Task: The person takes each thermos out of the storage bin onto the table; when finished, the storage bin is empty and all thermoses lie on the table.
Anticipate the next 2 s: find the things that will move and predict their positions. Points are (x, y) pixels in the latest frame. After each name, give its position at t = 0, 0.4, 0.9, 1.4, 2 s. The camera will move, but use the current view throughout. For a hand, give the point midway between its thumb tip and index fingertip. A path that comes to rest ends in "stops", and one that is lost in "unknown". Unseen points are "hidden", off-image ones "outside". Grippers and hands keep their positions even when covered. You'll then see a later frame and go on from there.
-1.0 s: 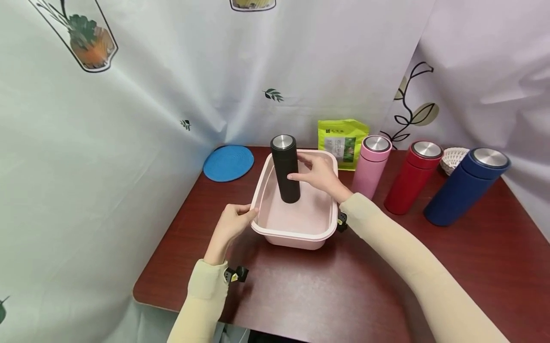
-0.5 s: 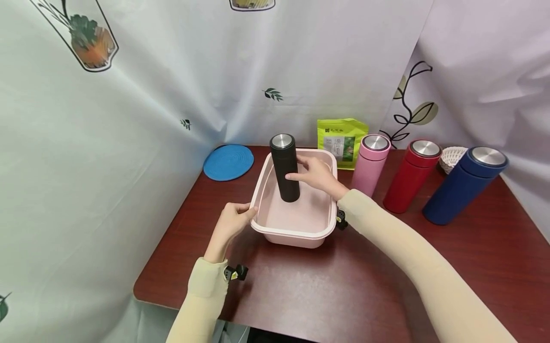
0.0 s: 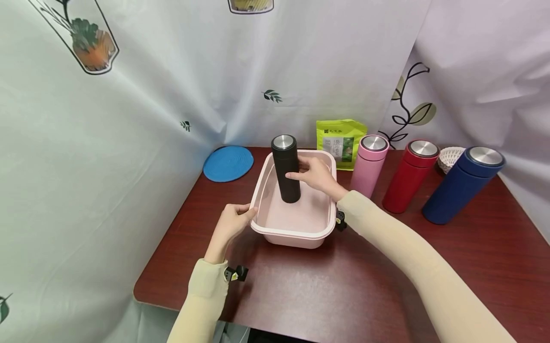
black thermos with silver top: (287, 170) (291, 167) (297, 159) (312, 147) (347, 152)
right hand: (284, 165) (287, 163) (298, 156) (311, 149) (347, 159)

